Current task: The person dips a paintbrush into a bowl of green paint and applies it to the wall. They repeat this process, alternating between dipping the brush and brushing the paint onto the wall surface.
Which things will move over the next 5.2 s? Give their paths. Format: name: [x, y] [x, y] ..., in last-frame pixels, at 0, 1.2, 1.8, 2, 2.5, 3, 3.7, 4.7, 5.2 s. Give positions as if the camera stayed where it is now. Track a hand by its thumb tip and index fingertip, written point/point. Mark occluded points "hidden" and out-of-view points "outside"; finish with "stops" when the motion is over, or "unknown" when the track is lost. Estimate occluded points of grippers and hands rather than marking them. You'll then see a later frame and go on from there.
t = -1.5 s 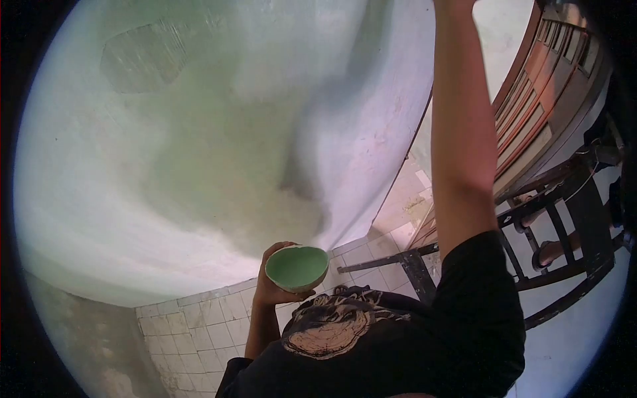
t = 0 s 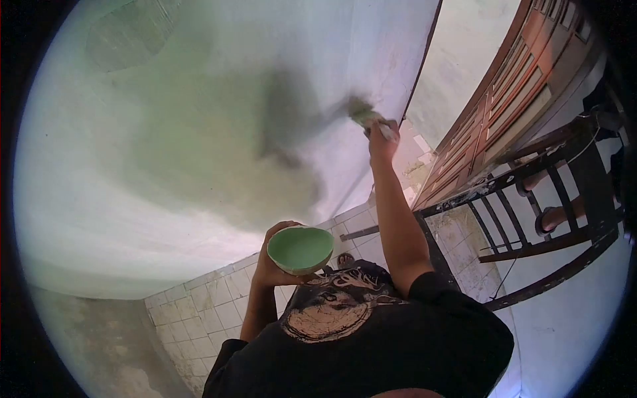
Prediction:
bowl of green paint: [300, 250] [295, 254] [286, 254] [284, 249] [296, 252] [283, 254] [280, 249] [304, 233] [300, 220]
paintbrush: [371, 119] outside [383, 61] outside [382, 122] hidden [390, 44] [401, 5] hidden
left hand: [311, 284]/[291, 223] [306, 289]/[287, 228] [298, 285]/[277, 229] [299, 279]/[280, 224] [303, 284]/[287, 226] [295, 286]/[275, 229] [297, 279]/[272, 223] [319, 264]/[296, 209] [320, 238]/[292, 196]
right hand: [378, 117]/[381, 118] outside [392, 51]/[397, 50] outside [387, 114]/[389, 114] unknown

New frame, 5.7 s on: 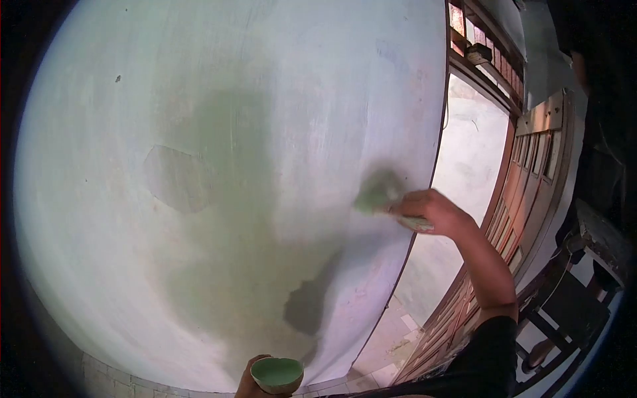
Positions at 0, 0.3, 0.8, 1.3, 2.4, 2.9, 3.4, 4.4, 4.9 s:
bowl of green paint: [277, 375] [281, 374] [269, 375] [265, 373] [274, 370] [268, 364] [269, 368] [243, 384] [233, 391]
paintbrush: [393, 210] [403, 88] [410, 29] [402, 66] outside [422, 83] [402, 45] [366, 274] [372, 280]
left hand: [281, 389]/[272, 357] [294, 397]/[268, 354] [291, 394]/[264, 357] outside/[257, 355] [291, 393]/[260, 355] [285, 390]/[256, 353] [284, 388]/[259, 349] outside/[244, 365] outside/[235, 373]
right hand: [408, 214]/[394, 205] [411, 97]/[404, 86] [421, 39]/[417, 24] [412, 70]/[405, 57] outside [439, 80]/[432, 67] [415, 60]/[406, 40] [374, 279]/[378, 281] [376, 279]/[380, 276]

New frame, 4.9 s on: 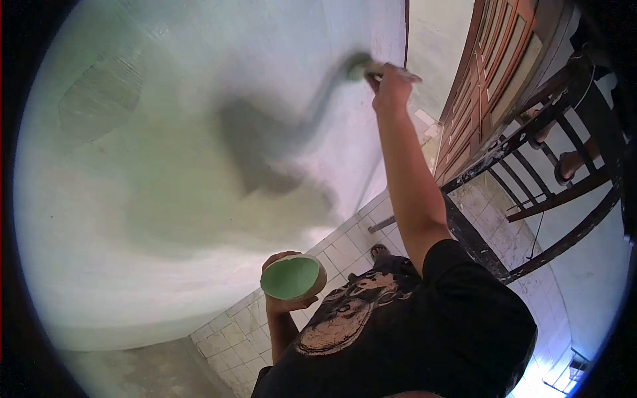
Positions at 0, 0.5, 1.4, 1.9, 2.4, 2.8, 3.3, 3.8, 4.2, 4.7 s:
bowl of green paint: [294, 278] [297, 282] [302, 287] [312, 288] [300, 291] [306, 282] [293, 284] [275, 270] [286, 251] [276, 248]
paintbrush: [378, 70] [379, 117] [379, 112] [377, 92] [368, 34] [359, 78] outside [361, 55] [357, 19] hidden
left hand: [318, 298]/[284, 254] [321, 304]/[287, 257] [325, 310]/[290, 263] [331, 314]/[300, 265] [325, 314]/[289, 268] [326, 306]/[291, 259] [318, 304]/[278, 262] [300, 290]/[260, 251] [310, 276]/[271, 233] [303, 272]/[260, 230]
right hand: [383, 68]/[386, 63] [384, 114]/[389, 113] [386, 106]/[390, 104] [388, 100]/[391, 97] [381, 28]/[384, 27] [368, 85]/[377, 81] outside [366, 51]/[383, 44] [360, 7]/[363, 12] unknown

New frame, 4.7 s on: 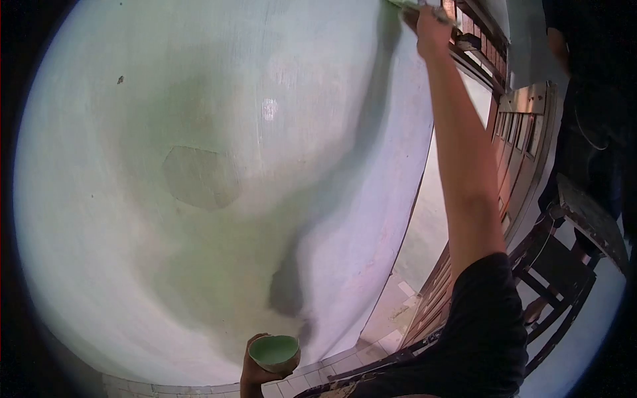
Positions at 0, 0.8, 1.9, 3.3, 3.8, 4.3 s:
bowl of green paint: [275, 353] [283, 365] outside hidden hidden hidden
paintbrush: [418, 9] [411, 32] outside outside outside hidden
left hand: [291, 376]/[266, 337] [292, 383]/[271, 345] outside unknown
right hand: [422, 6]/[424, 8] [418, 18]/[424, 27] outside outside unknown

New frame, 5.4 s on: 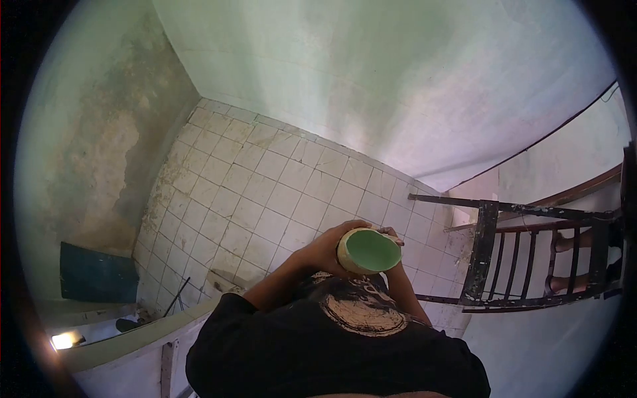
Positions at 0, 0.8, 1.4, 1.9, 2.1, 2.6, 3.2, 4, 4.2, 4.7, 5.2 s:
bowl of green paint: [368, 251] [353, 238] [352, 231] [356, 231] [358, 228] [370, 235] [382, 240] [408, 246] [409, 246] [402, 249] [399, 246]
paintbrush: [391, 238] [402, 232] [424, 217] [403, 221] [406, 221] [410, 224] [426, 238] [487, 240] [487, 251] [460, 265] [441, 248]
left hand: [355, 282]/[368, 225] [346, 273]/[347, 211] [346, 261]/[346, 206] [353, 261]/[355, 204] [355, 254]/[359, 204] [368, 267]/[377, 214] [376, 271]/[388, 218] [393, 273]/[411, 219] [392, 272]/[411, 217] [388, 271]/[410, 221] unknown
right hand: [377, 236]/[376, 234] [391, 228]/[389, 223] [434, 227]/[437, 219] [415, 229]/[420, 221] [417, 230]/[420, 222] [416, 234]/[416, 229] [435, 248]/[432, 241] [499, 258]/[506, 250] [506, 271]/[511, 262] [470, 274]/[481, 262] [434, 258]/[437, 246]

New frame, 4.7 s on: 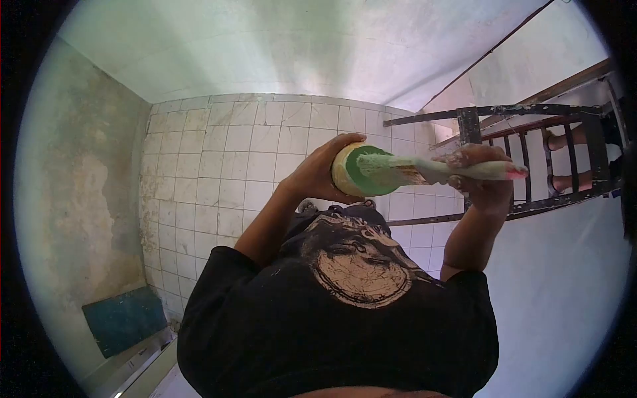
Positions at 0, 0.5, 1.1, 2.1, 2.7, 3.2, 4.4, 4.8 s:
paintbrush: [433, 170] [401, 154] [407, 153] [397, 159] [415, 151] [442, 136] [491, 119] [498, 118]
right hand: [451, 179]/[459, 160] [398, 169]/[394, 153] [410, 165]/[409, 146] [392, 171]/[388, 158] [427, 159]/[432, 139] [475, 152]/[488, 128] [528, 163]/[541, 137] [535, 166]/[550, 141]

